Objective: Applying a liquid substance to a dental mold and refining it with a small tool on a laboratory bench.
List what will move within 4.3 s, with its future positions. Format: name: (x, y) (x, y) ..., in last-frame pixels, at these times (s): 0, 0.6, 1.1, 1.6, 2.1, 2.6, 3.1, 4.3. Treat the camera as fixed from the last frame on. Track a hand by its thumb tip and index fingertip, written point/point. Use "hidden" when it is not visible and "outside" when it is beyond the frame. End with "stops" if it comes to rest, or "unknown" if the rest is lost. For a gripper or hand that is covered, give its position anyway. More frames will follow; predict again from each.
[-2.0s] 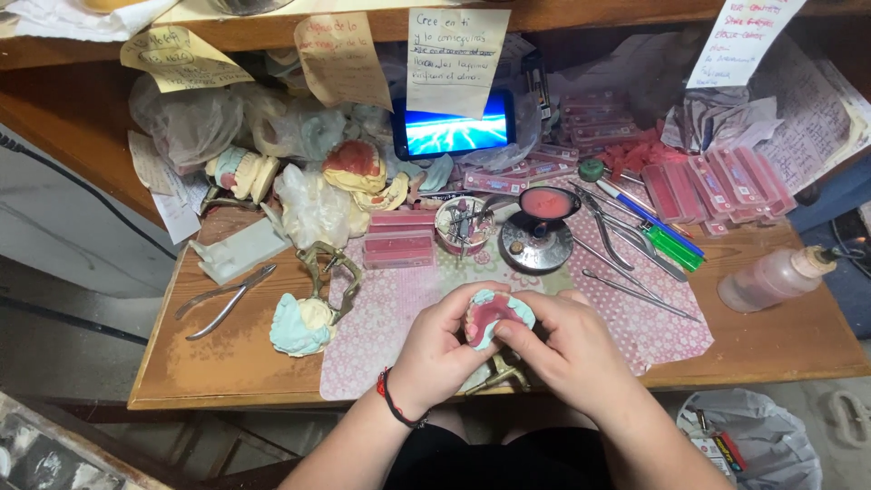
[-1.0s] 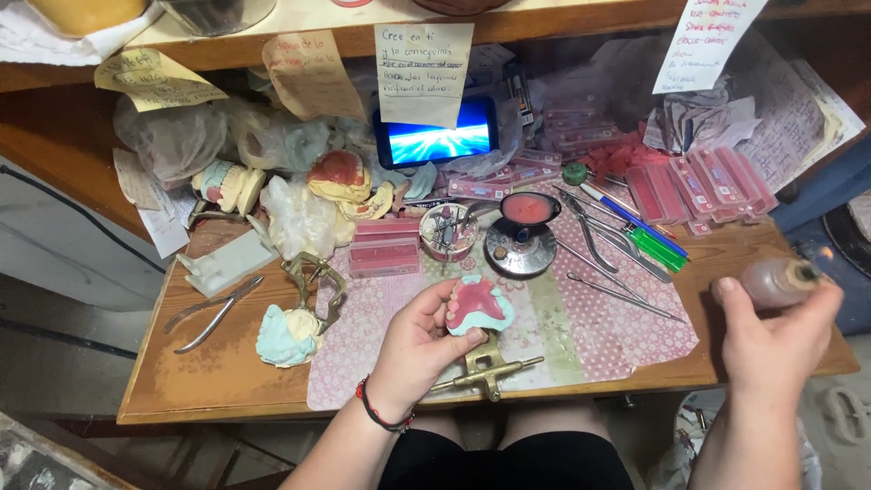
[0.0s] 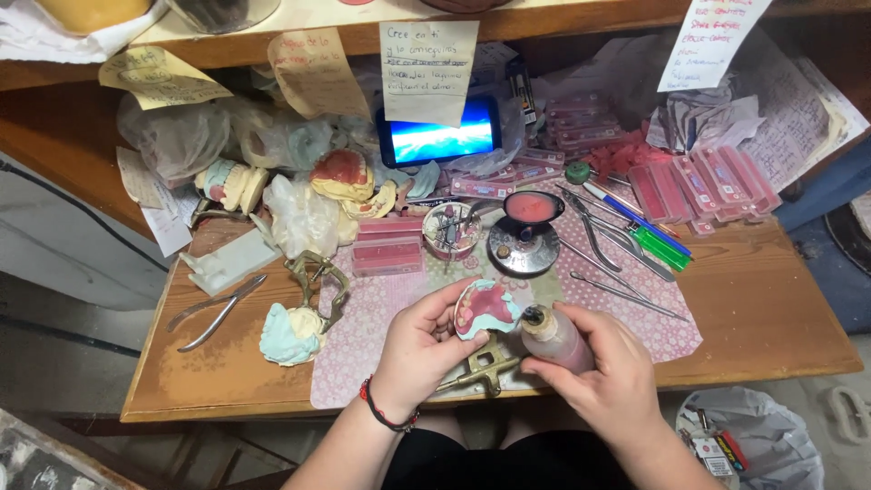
blue dental mold with pink wax on brass articulator: (485, 309) (483, 308) (481, 312) (487, 314) (479, 314) (480, 317) (484, 317) (464, 330)
translucent plastic torch bottle: (555, 340) (614, 334) (779, 281) (763, 279) stops
left hand: (488, 339)/(478, 281) (482, 341)/(468, 284) (482, 341)/(471, 287) (492, 343)/(481, 292) (490, 341)/(477, 291) (491, 343)/(479, 292) (491, 339)/(480, 293) (463, 358)/(480, 309)
right hand: (527, 371)/(560, 311) (579, 353)/(618, 301) (744, 288)/(783, 269) (534, 317)/(519, 286) (497, 307)/(474, 303) (498, 310)/(478, 311) (493, 321)/(479, 297) (858, 328)/(809, 328)

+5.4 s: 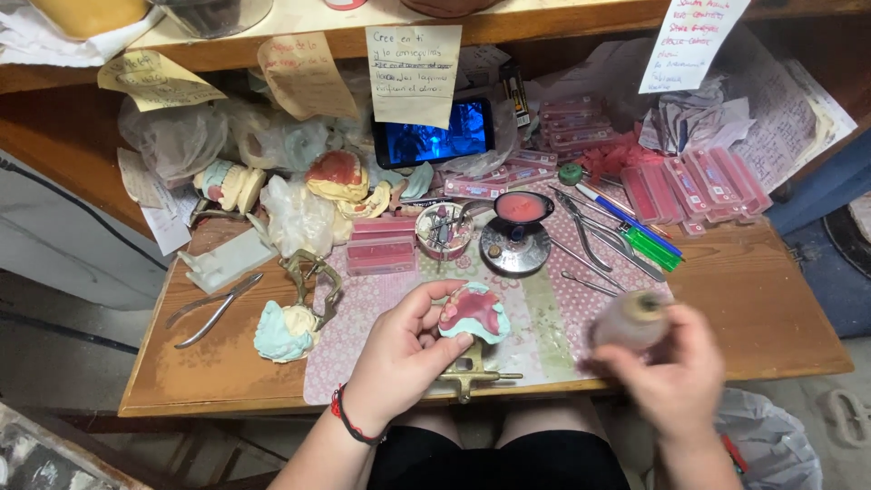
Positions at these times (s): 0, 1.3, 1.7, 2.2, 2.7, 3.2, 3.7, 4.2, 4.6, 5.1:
translucent plastic torch bottle: (629, 325) (534, 359) (555, 354) (753, 287) (742, 282) stops
thin metal wax carving tool: (596, 289) (596, 289) (596, 289) (596, 289) (596, 289) (596, 289) (595, 289) (599, 288) (605, 294) (635, 311)
left hand: (470, 340)/(466, 291) (460, 340)/(460, 291) (467, 336)/(463, 291) (472, 339)/(466, 299) (476, 335)/(479, 291) (468, 349)/(474, 308) (469, 343)/(472, 308) (479, 344)/(480, 306) (479, 344)/(479, 307) (472, 337)/(474, 297)
right hand: (603, 347)/(653, 305) (509, 389)/(542, 329) (530, 381)/(562, 326) (724, 291)/(767, 281) (661, 328)/(681, 323) (519, 364)/(527, 341) (611, 296)/(612, 288) (617, 294)/(624, 289) (640, 316)/(639, 311) (619, 321)/(618, 306)

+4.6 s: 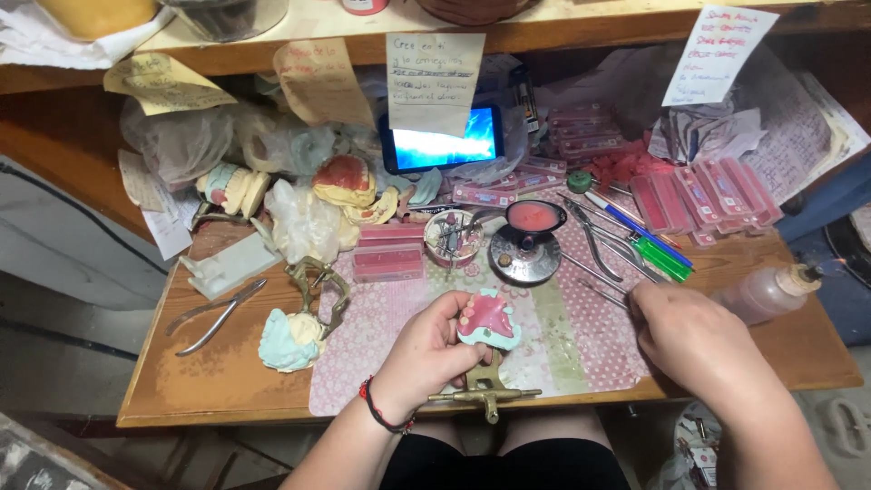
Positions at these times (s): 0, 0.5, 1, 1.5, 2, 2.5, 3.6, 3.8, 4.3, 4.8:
thin metal wax carving tool: (619, 304) (657, 323) (592, 340) (572, 368) (563, 366) (627, 288) (602, 271) (616, 260) (615, 248) (619, 258)
right hand: (653, 326)/(651, 320) (635, 331)/(634, 316) (601, 344)/(584, 332) (568, 363)/(550, 356) (557, 366)/(542, 355) (621, 281)/(609, 275) (603, 262)/(584, 254) (624, 254)/(600, 247) (612, 244)/(600, 236) (616, 261)/(606, 247)

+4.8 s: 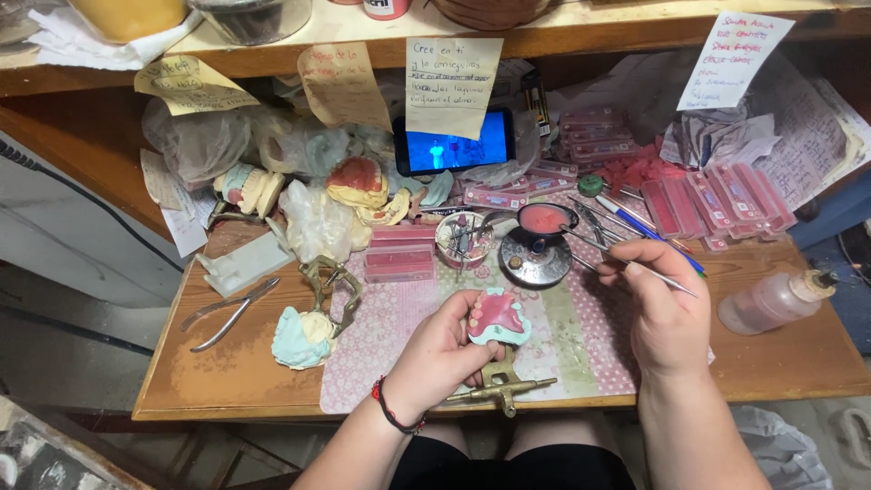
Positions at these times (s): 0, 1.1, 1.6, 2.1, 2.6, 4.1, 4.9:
blue dental mold with pink wax on brass articulator: (499, 317) (500, 318) (502, 318) (498, 316) (494, 316) (512, 347) (518, 308)
thin metal wax carving tool: (631, 264) (625, 260) (613, 226) (586, 255) (588, 261) (620, 344) (653, 282)
left hand: (498, 347)/(498, 307) (500, 350)/(499, 308) (501, 349)/(500, 310) (501, 347)/(500, 309) (500, 343)/(495, 307) (510, 359)/(519, 316) (526, 342)/(530, 299)
right hand: (628, 267)/(618, 253) (595, 285)/(611, 270) (609, 275)/(607, 257) (549, 294)/(577, 242) (542, 292)/(582, 245) (573, 366)/(608, 348) (648, 271)/(624, 270)

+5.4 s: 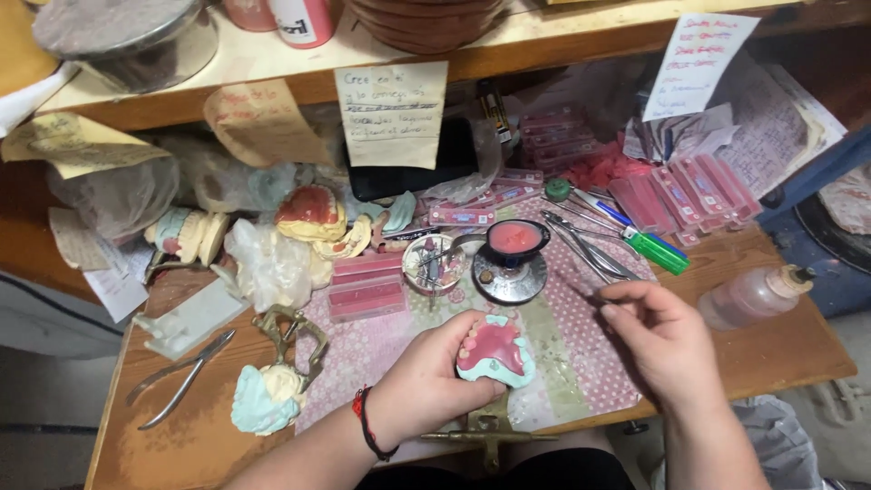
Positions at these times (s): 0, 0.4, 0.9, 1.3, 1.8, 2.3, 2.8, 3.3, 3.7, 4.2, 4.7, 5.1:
blue dental mold with pink wax on brass articulator: (494, 350) (499, 352) (505, 355) (504, 356) (506, 360) (508, 363) (509, 362) (506, 367) (513, 376) (507, 379) (510, 381) (514, 386)
translucent plastic torch bottle: (751, 297) (751, 297) (758, 296) (603, 366) (580, 372) (579, 376) (581, 375) (769, 299) stops
thin metal wax carving tool: (599, 302) (576, 295) (597, 314) stops
left hand: (504, 391)/(497, 352) (503, 391)/(509, 346) (509, 393)/(510, 355) (500, 393)/(516, 354) (498, 397)/(518, 356) (502, 397)/(521, 357) (500, 397)/(521, 354) (511, 403)/(520, 359) (517, 411)/(511, 370) (514, 401)/(510, 354) stops
right hand: (604, 312)/(605, 290) (586, 307)/(579, 296) (739, 304)/(807, 293) (584, 396)/(616, 334) (544, 405)/(580, 342) (544, 405)/(580, 346) (549, 403)/(581, 348) (739, 307)/(779, 286) (683, 339)/(714, 311) (521, 373)/(505, 335) (521, 380)/(506, 339) (511, 380)/(499, 347)

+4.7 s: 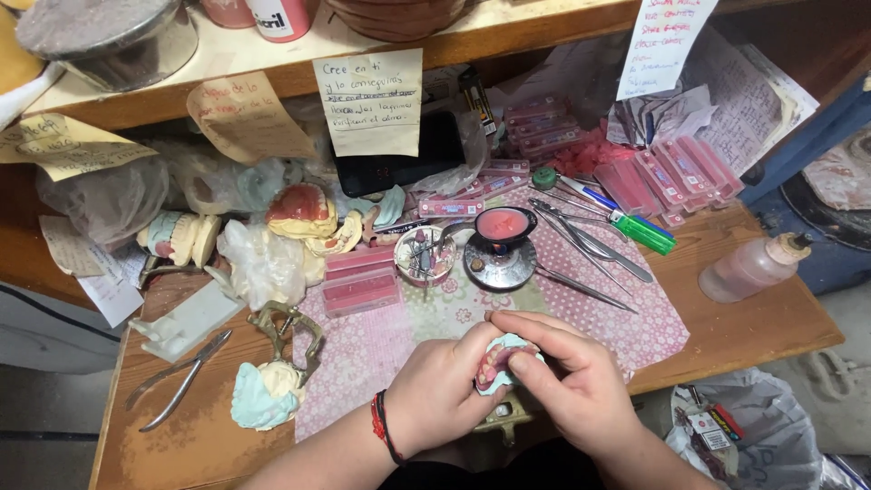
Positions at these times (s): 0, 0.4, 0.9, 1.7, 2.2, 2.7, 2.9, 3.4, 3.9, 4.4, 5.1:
blue dental mold with pink wax on brass articulator: (504, 362) (507, 366) (502, 362) (500, 367) (505, 365) (502, 364) (504, 356) (501, 350) stops
translucent plastic torch bottle: (750, 268) (750, 268) (750, 268) (750, 268) (750, 268) (750, 268) (750, 268) (746, 268) (617, 336) (569, 356) (747, 276)
right hand: (513, 359)/(497, 321) (504, 360)/(490, 329) (513, 361)/(493, 320) (519, 362)/(492, 324) (507, 364)/(490, 322) (507, 369)/(493, 319) (570, 351)/(583, 292) (764, 279)/(805, 259) (607, 363)/(647, 306) (552, 387)/(578, 325) (732, 283)/(779, 263)

